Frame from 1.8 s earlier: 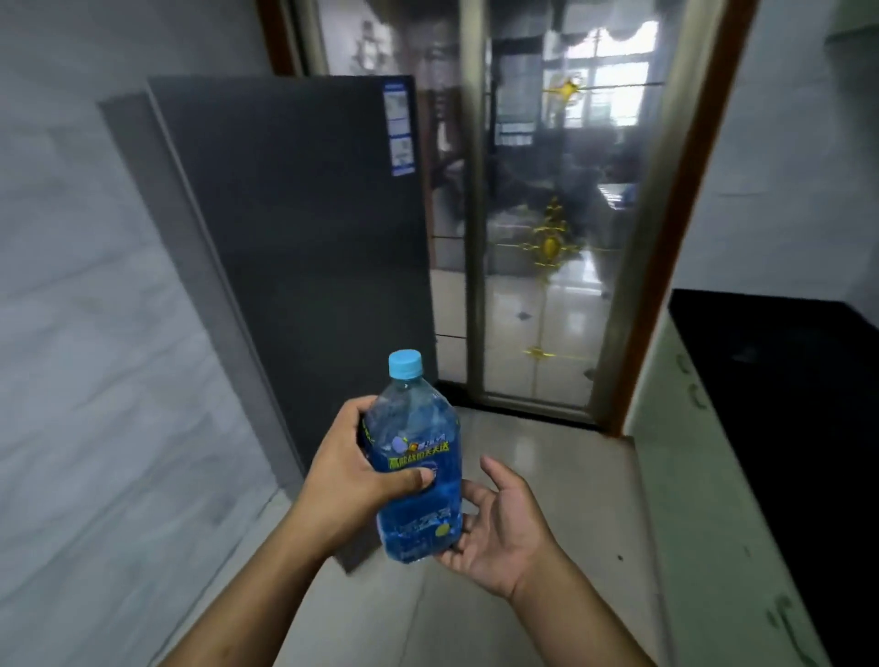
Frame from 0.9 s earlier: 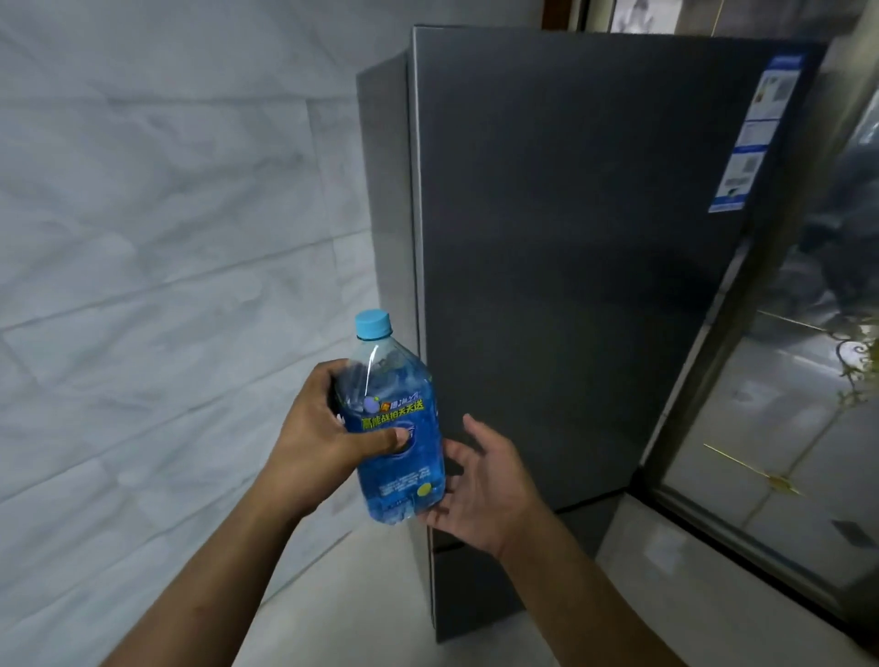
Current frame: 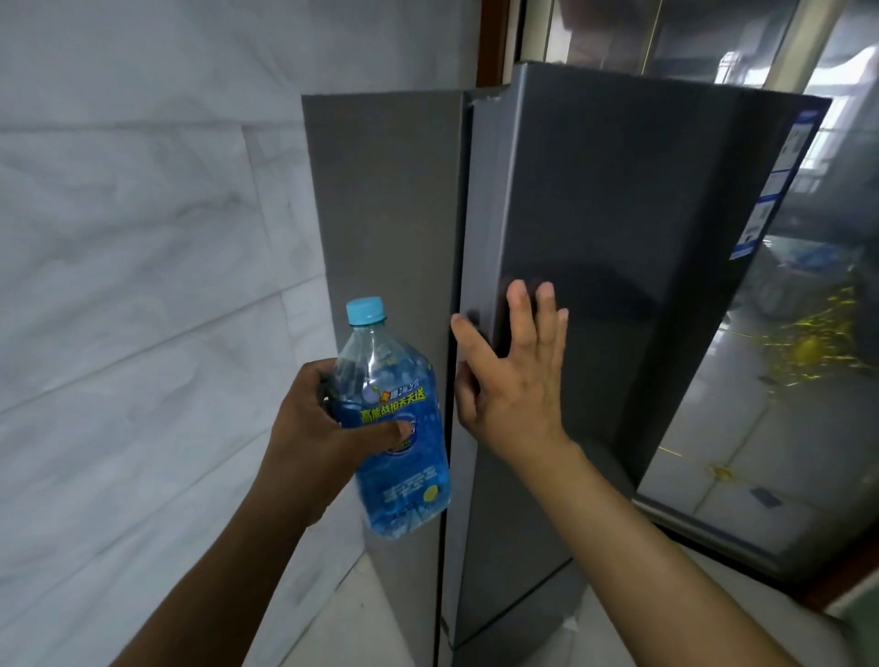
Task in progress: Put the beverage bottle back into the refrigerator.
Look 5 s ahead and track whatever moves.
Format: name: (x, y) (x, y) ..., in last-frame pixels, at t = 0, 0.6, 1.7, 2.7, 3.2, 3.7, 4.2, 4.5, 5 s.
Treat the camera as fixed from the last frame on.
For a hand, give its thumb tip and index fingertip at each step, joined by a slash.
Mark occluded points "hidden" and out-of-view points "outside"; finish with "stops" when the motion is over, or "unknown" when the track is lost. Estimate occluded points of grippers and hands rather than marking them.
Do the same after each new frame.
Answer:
blue beverage bottle: (390, 424) (465, 457) outside (599, 259) (584, 252) (583, 266) stops
dark gray refrigerator door: (611, 323) (757, 399) outside outside outside outside outside outside outside
left hand: (405, 435)/(367, 376) (467, 483)/(427, 395) (771, 467)/(705, 385) (567, 271)/(534, 255) (561, 271)/(535, 257) (830, 247)/(833, 230) outside outside (708, 364)/(668, 305)
right hand: (468, 361)/(461, 317) (704, 485)/(713, 439) outside outside outside (877, 307)/outside outside outside outside

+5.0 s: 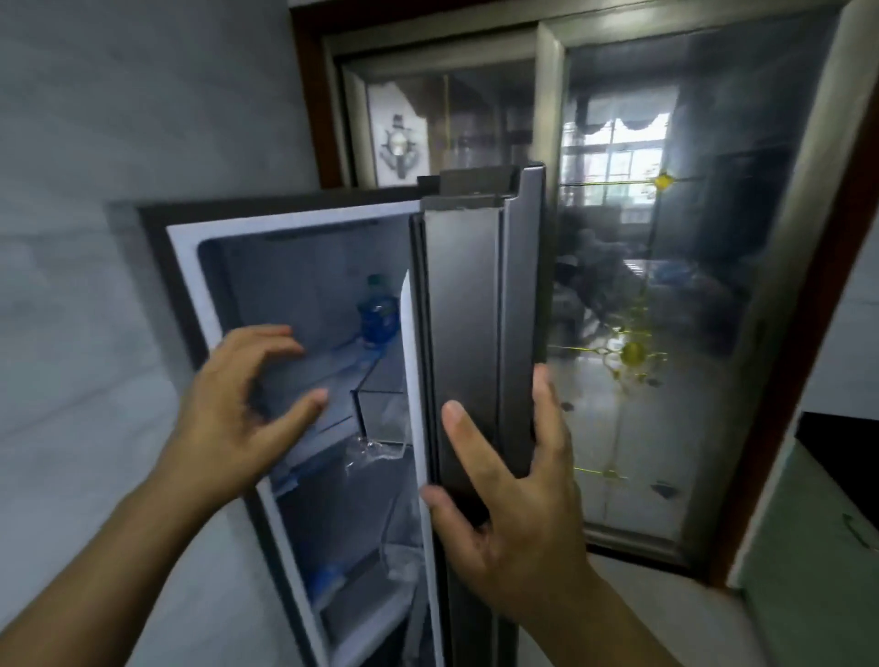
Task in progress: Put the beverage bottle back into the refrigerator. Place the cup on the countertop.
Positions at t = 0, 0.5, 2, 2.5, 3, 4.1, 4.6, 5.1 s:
dark gray refrigerator door: (467, 413) (299, 372) (460, 652) hidden hidden hidden hidden hidden
left hand: (322, 393)/(304, 352) (198, 356)/(168, 332) outside unknown
right hand: (428, 483)/(449, 398) (229, 429)/(219, 377) unknown

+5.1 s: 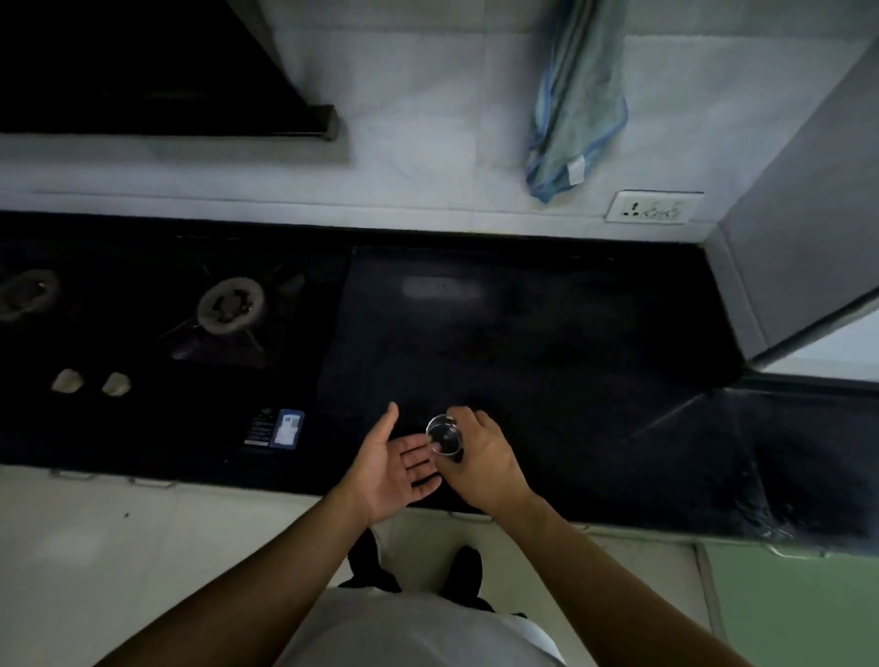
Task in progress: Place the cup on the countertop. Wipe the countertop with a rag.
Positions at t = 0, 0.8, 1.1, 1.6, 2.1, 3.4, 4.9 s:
small clear glass cup with handle: (444, 436) outside outside outside outside outside outside
left hand: (396, 405)/(434, 441) outside/(30, 534) outside outside outside outside outside
right hand: (436, 456)/(447, 416) outside/(5, 516) outside outside outside outside outside

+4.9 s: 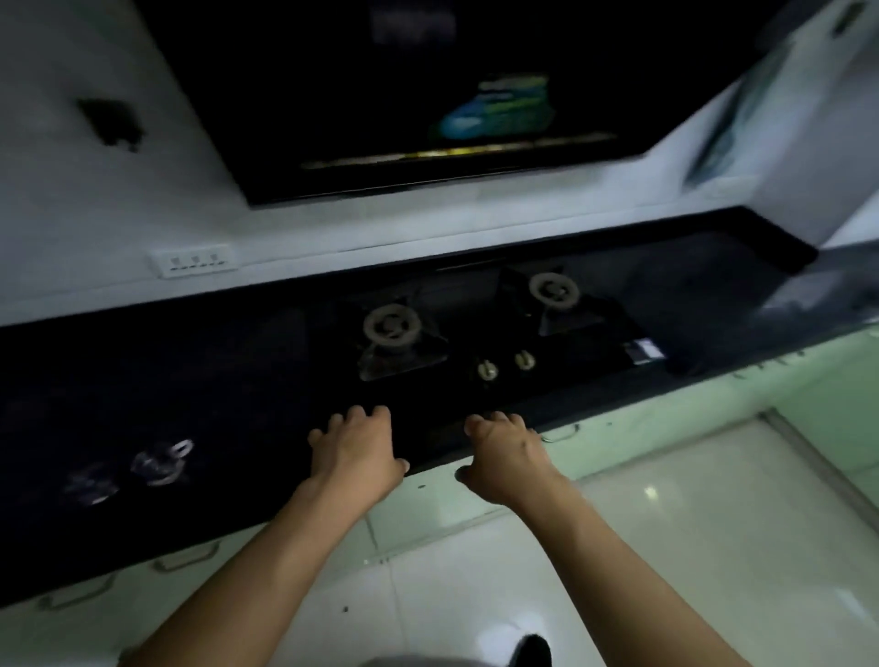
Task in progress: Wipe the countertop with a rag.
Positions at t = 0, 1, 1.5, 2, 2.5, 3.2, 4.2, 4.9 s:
light blue-green rag: (735, 121) (735, 121) (735, 121) (735, 121) (735, 121) (740, 116) (760, 291) (724, 324)
left hand: (408, 459)/(383, 427) (742, 365)/(734, 344) (784, 317)/(768, 301) (784, 268)/(755, 256) (770, 179)/(744, 173) (767, 71)/(760, 82) (795, 266)/(803, 266) (685, 324)/(652, 328)
right hand: (458, 466)/(468, 430) (840, 393)/(840, 383) (857, 338)/(849, 327) (809, 266)/(797, 255) (784, 177)/(777, 172) (800, 53)/(806, 60) (772, 247)/(767, 257) (766, 336)/(737, 313)

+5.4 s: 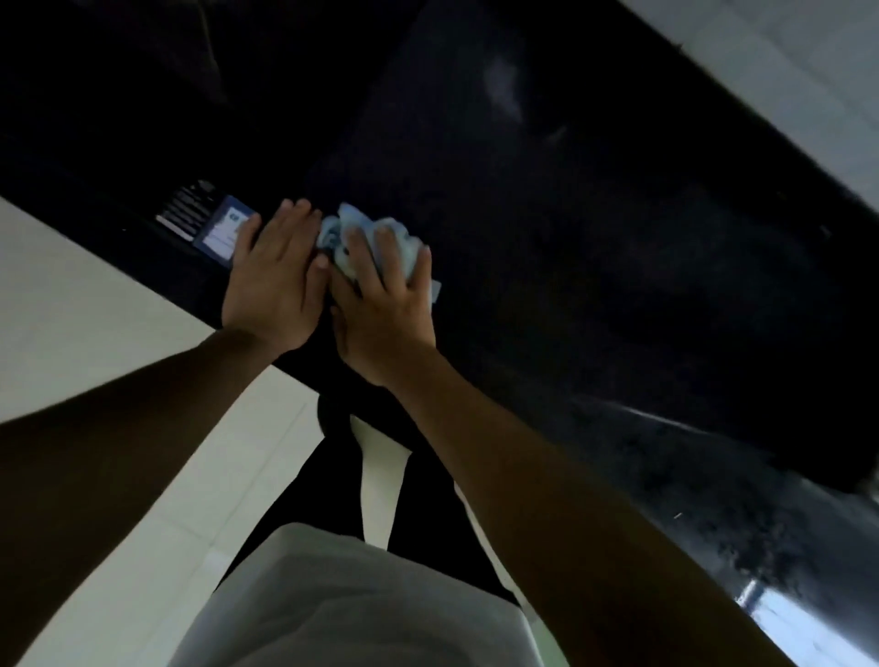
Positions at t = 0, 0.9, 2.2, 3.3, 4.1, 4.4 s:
light blue-green rag: (376, 254) (549, 368) (489, 288) (674, 497) (574, 424) (779, 605)
left hand: (318, 254)/(308, 210) (330, 261)/(306, 209) (308, 260)/(304, 208) (277, 327)/(208, 255) (308, 342)/(234, 273) (427, 408)/(370, 337)
right hand: (335, 309)/(328, 258) (500, 394)/(533, 350) (445, 322)/(464, 279) (650, 481)/(690, 485) (548, 467)/(569, 422) (763, 611)/(808, 608)

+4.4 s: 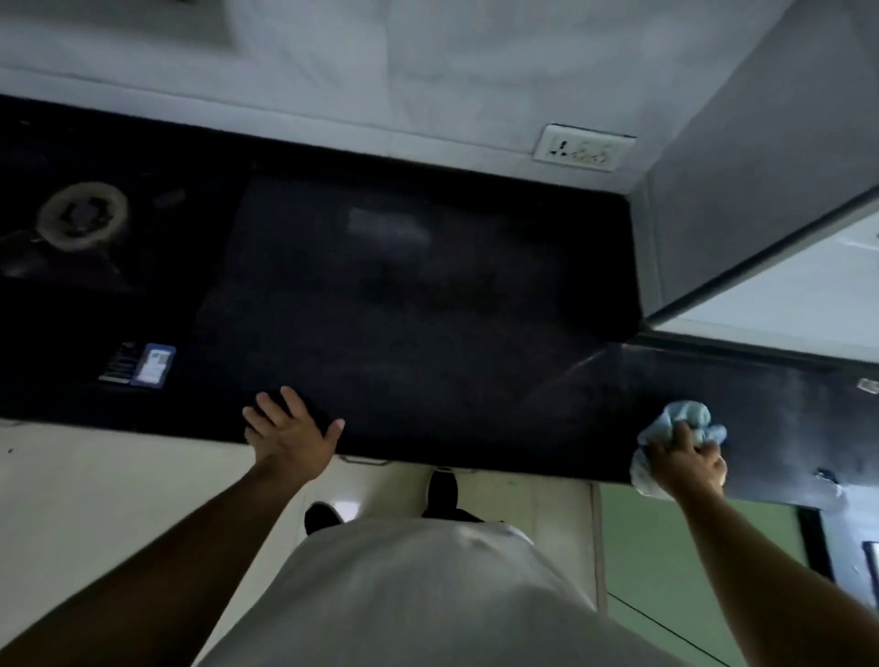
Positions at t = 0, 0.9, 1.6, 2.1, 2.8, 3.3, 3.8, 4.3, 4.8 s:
light blue-green rag: (679, 443) (489, 389) (470, 395) (468, 294) (472, 117) (502, 191) (464, 175) (554, 44) outside
left hand: (341, 418)/(281, 389) (378, 424)/(323, 386) (387, 408)/(368, 367) (457, 235)/(435, 242) outside (481, 33)/outside (458, 70)/(452, 76) outside outside
right hand: (651, 443)/(681, 427) (481, 410)/(473, 370) (463, 385)/(460, 372) (482, 251)/(459, 261) (523, 161)/(498, 171) (451, 21)/(470, 32) (513, 91)/(527, 124) outside outside

